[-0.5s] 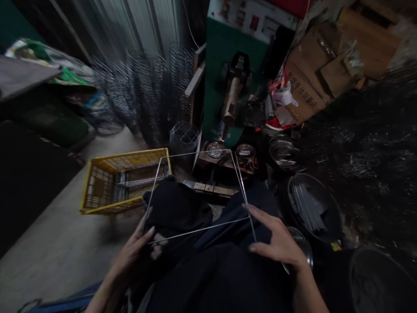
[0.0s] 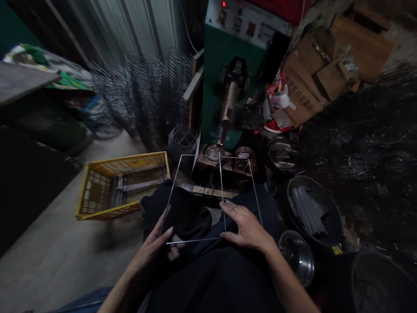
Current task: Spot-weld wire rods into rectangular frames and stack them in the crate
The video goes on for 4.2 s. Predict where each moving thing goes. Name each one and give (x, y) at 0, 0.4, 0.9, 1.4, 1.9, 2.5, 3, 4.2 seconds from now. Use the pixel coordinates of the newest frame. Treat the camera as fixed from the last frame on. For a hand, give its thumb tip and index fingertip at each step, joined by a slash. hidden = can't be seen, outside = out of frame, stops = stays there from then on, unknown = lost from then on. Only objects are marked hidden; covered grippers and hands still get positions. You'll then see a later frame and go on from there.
rectangular wire frame: (215, 197) (213, 197) (221, 194) (223, 196) (219, 191) (221, 190) (220, 189) (217, 132)
straight wire rod: (222, 193) (233, 192) (225, 188) (209, 198) (221, 190) (222, 190) (222, 188) (219, 132)
left hand: (178, 229)/(168, 210) (179, 227)/(170, 209) (184, 227)/(175, 208) (186, 228)/(178, 208) (180, 228)/(170, 207) (182, 226)/(173, 205) (182, 225)/(173, 204) (190, 151)/(182, 138)
right hand: (223, 238)/(219, 204) (227, 228)/(227, 201) (216, 231)/(216, 201) (217, 240)/(213, 207) (220, 240)/(218, 206) (223, 238)/(219, 205) (223, 237)/(220, 204) (224, 159)/(226, 144)

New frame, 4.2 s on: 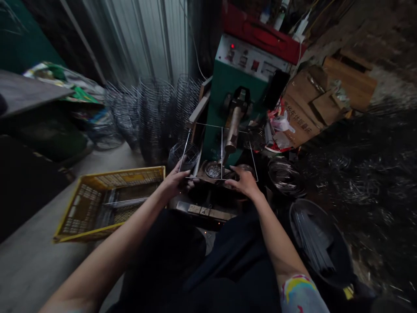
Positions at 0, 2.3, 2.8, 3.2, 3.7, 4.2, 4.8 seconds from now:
rectangular wire frame: (220, 154) (219, 184) (223, 187) (226, 189) (230, 191) (218, 179) (217, 174)
straight wire rod: (222, 154) (216, 197) hidden hidden hidden hidden hidden
small metal piece: hidden hidden hidden hidden (248, 198) (221, 179) (222, 171)
right hand: (226, 181)/(229, 166) (292, 236)/(284, 231) unknown

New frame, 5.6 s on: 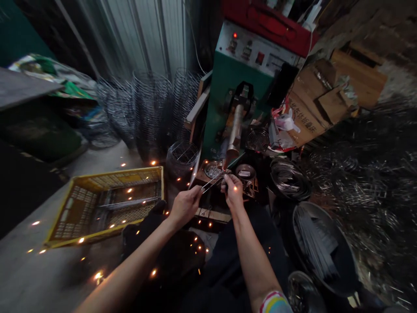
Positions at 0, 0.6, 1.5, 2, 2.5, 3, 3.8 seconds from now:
rectangular wire frame: (220, 177) (220, 182) (143, 181) (119, 196) (101, 209) hidden hidden
left hand: (203, 190)/(203, 196) (206, 179)/(201, 187) (112, 210)/(117, 204) unknown
right hand: (225, 174)/(226, 179) (230, 171)/(229, 175) (194, 274)/(190, 272) (194, 274)/(191, 269) (186, 272)/(184, 269) (182, 280)/(186, 280) (145, 282)/(149, 291)

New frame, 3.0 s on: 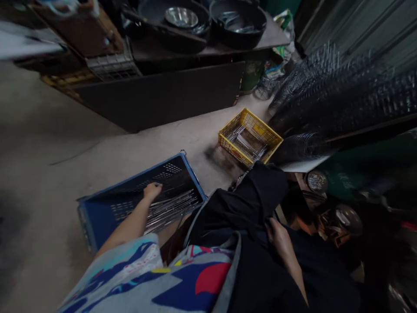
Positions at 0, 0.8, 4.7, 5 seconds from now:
yellow plastic crate: (250, 139) (248, 136) (232, 153) (233, 151)
left hand: (164, 182)/(161, 184) (240, 155)/(240, 151) (221, 167)/(217, 167) (222, 165)/(218, 165)
right hand: (266, 223)/(264, 225) (259, 200)/(259, 207) unknown

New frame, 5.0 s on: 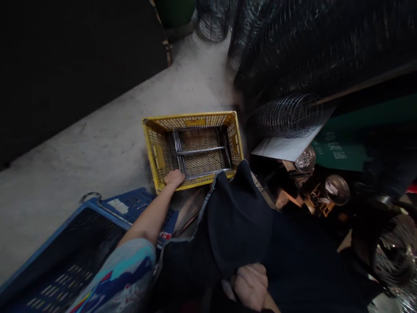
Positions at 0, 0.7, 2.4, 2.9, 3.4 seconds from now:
left hand: (185, 174)/(181, 174) (192, 173)/(193, 174) (227, 160)/(229, 158) unknown
right hand: (228, 274)/(236, 290) (231, 283)/(235, 296) (261, 287)/(262, 301) stops

